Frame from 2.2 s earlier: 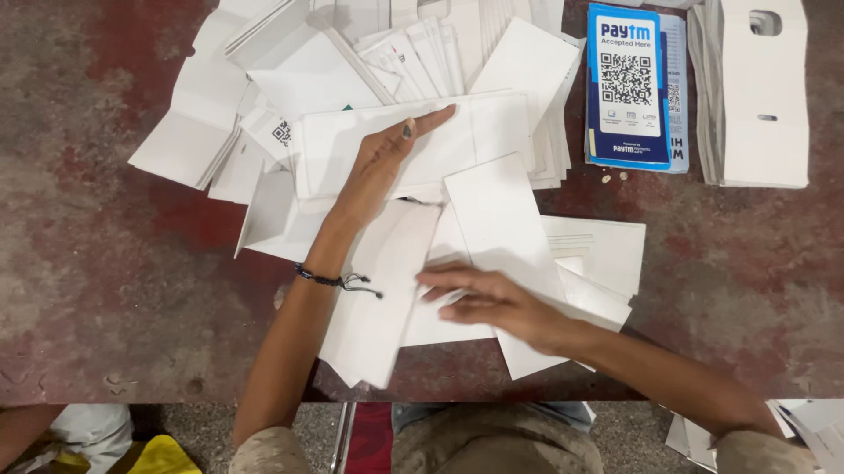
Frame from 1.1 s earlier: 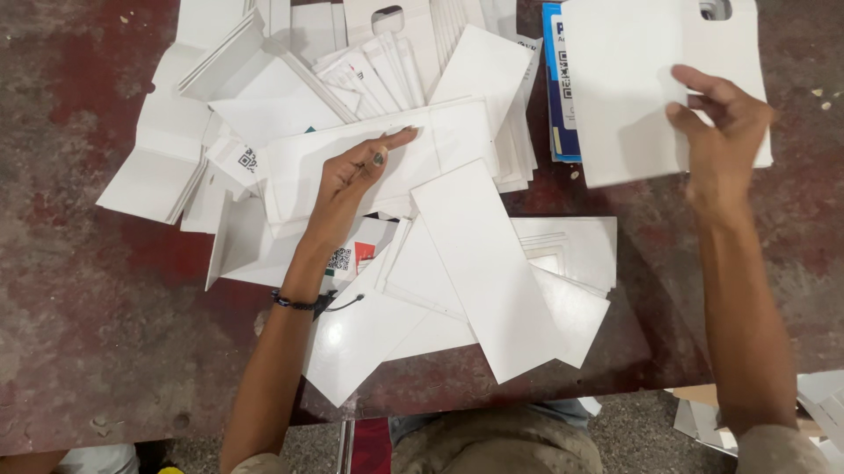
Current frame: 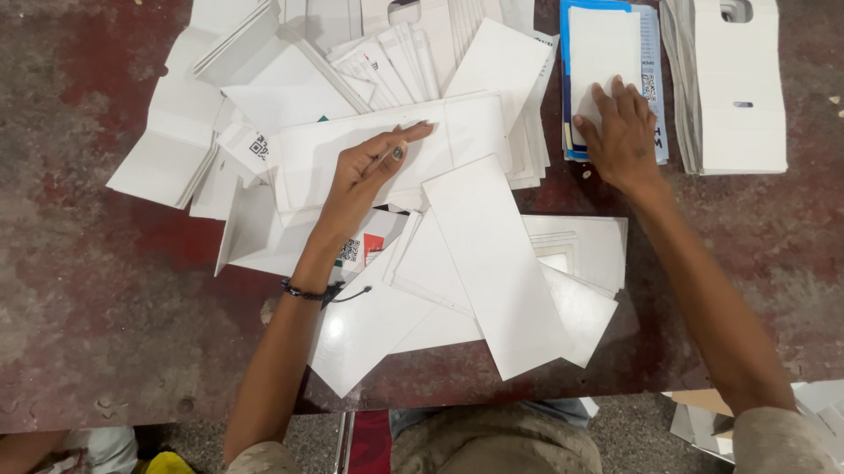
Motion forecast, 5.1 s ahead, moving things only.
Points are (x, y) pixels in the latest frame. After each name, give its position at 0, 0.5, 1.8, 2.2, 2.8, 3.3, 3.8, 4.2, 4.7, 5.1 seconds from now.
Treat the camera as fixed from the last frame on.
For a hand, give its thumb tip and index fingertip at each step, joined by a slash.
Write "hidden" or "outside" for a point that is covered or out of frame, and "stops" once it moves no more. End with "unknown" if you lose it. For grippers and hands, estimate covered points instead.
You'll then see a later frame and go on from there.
long white card: (494, 267) (494, 267) (673, 279) (680, 257) (680, 257) (680, 257) (680, 257) (680, 257) hidden hidden
long white card: hidden hidden (503, 294) (503, 294) (489, 285) (517, 276) (520, 283) (618, 262) (667, 267) (665, 264)
left hand: (402, 150)/(426, 139) (400, 151)/(421, 137) (406, 156)/(423, 141) (404, 158)/(423, 142) (410, 164)/(427, 147) (413, 164)/(430, 149) stops
right hand: (578, 118)/(597, 85) (493, 286)/(537, 200) (644, 329)/(695, 284) (613, 308)/(659, 258) (517, 341)/(541, 272) (537, 335)/(563, 264) (551, 339)/(576, 272) (641, 299)/(670, 262) (668, 310)/(709, 285) (642, 305)/(703, 281)

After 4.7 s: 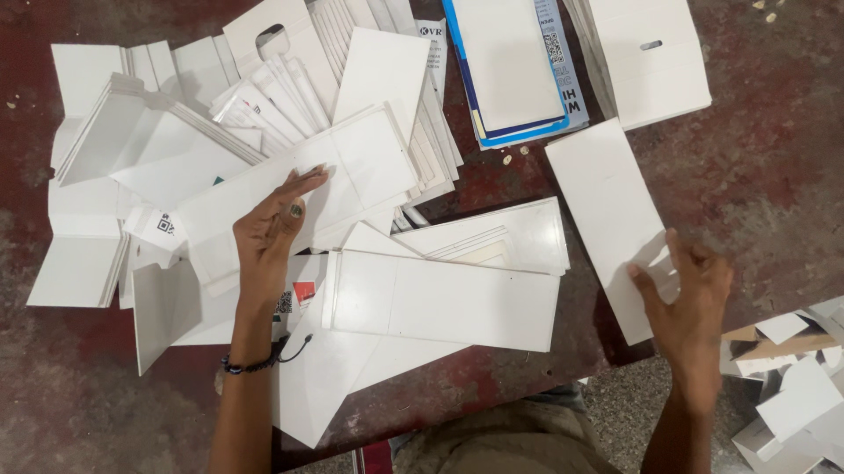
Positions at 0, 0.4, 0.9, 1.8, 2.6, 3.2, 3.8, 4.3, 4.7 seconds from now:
long white card: (620, 230) (615, 229) (618, 245) (613, 251) (613, 251) (613, 251) (613, 251) hidden hidden
long white card: (444, 300) (444, 300) (444, 300) (440, 300) (457, 292) (475, 293) (598, 244) (622, 246) (617, 246)
right hand: (631, 275)/(669, 238) (602, 276)/(662, 235) (603, 298)/(665, 249) (497, 353)/(504, 270) (507, 350)/(528, 269) (534, 362)/(541, 279) (611, 330)/(665, 255) (623, 327)/(687, 267) (615, 332)/(677, 274)

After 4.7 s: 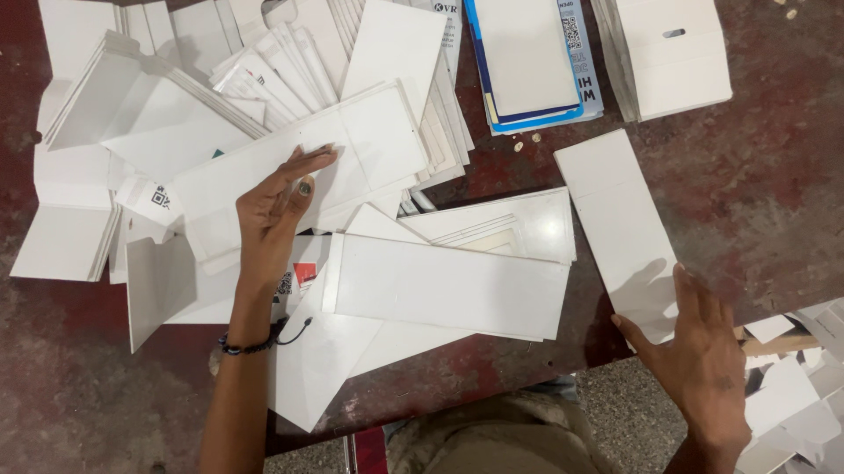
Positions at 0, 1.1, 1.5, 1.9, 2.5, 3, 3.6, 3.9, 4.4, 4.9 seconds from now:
long white card: (452, 286) (468, 274) (467, 278) (480, 274) (630, 240) (630, 240) (615, 249) (615, 249) (615, 249) hidden
long white card: hidden (381, 296) (381, 296) (381, 296) (381, 296) (381, 296) (424, 289) (431, 290) (581, 228) (629, 241)
right hand: (617, 323)/(684, 268) (521, 343)/(556, 280) (515, 342)/(534, 265) (529, 345)/(554, 263) (620, 317)/(687, 268) (613, 318)/(672, 272) (473, 347)/(478, 267) (481, 345)/(487, 267) (585, 305)/(640, 243) (612, 305)/(682, 263)

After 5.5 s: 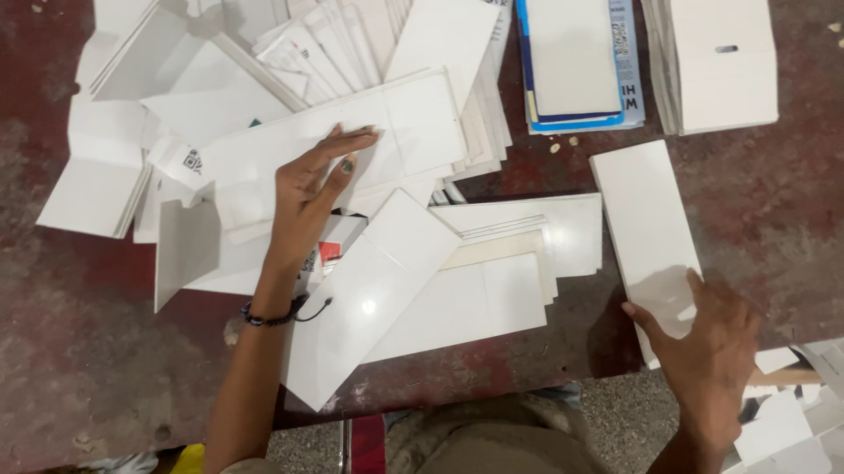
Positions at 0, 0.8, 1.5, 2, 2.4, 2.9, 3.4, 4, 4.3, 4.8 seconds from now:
long white card: (368, 299) (357, 304) (506, 260) (659, 243) (659, 250) stops
long white card: (455, 309) (455, 309) (455, 309) (455, 309) (455, 309) (455, 309) (455, 309) (446, 267) stops
left hand: (353, 160)/(369, 140) (309, 140)/(343, 129) (304, 137)/(342, 128) (305, 147)/(332, 135) (306, 149)/(333, 136) (310, 147)/(336, 137) (312, 145)/(341, 134) (312, 145)/(344, 137) stops
right hand: (625, 308)/(692, 274) (422, 309)/(349, 251) (537, 318)/(552, 240) (632, 310)/(709, 270) (621, 311)/(700, 276) (620, 311)/(692, 275) (550, 321)/(580, 255) (489, 307)/(513, 239) (502, 315)/(519, 238) (514, 299)/(535, 223)

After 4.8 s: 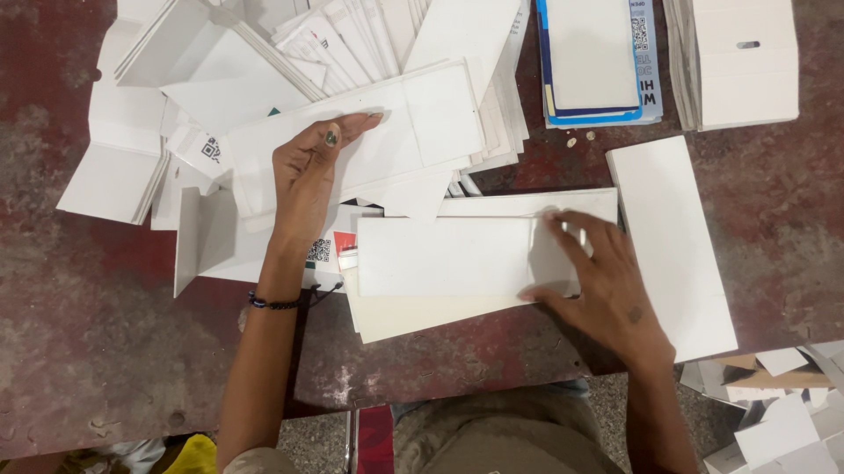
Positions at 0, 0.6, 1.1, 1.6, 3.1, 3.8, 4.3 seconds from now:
long white card: (468, 257) (482, 255) (570, 259) (678, 242) (677, 249) stops
long cream card: (429, 313) (429, 313) (429, 313) (429, 313) (508, 273) (514, 268) (509, 288)
right hand: (526, 294)/(550, 217) (516, 292)/(528, 220) (600, 318)/(639, 277) (656, 290)/(709, 299) (542, 301)/(562, 225) (548, 301)/(559, 232) (549, 303)/(565, 259)

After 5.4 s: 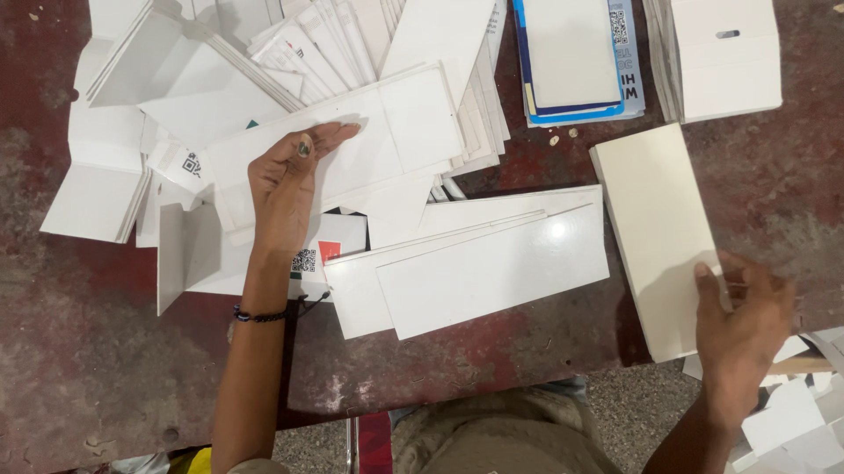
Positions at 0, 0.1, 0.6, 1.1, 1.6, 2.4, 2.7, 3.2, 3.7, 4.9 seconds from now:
long white card: (493, 270) (493, 270) (493, 270) (493, 270) (492, 270) (603, 231) (696, 224) (675, 227) (660, 243) (655, 251)
long white card: (359, 298) (359, 298) (359, 298) (359, 298) (359, 298) (359, 298) (359, 298) (359, 298) (359, 298) (442, 263)
right hand: (707, 273)/(725, 268) (706, 278)/(727, 270) (626, 298)/(689, 243) (624, 287)/(682, 232) (565, 289)/(563, 216) (702, 274)/(705, 274) (759, 294)/(759, 280) (653, 308)/(714, 264) (645, 325)/(693, 279) (487, 289)/(488, 221)

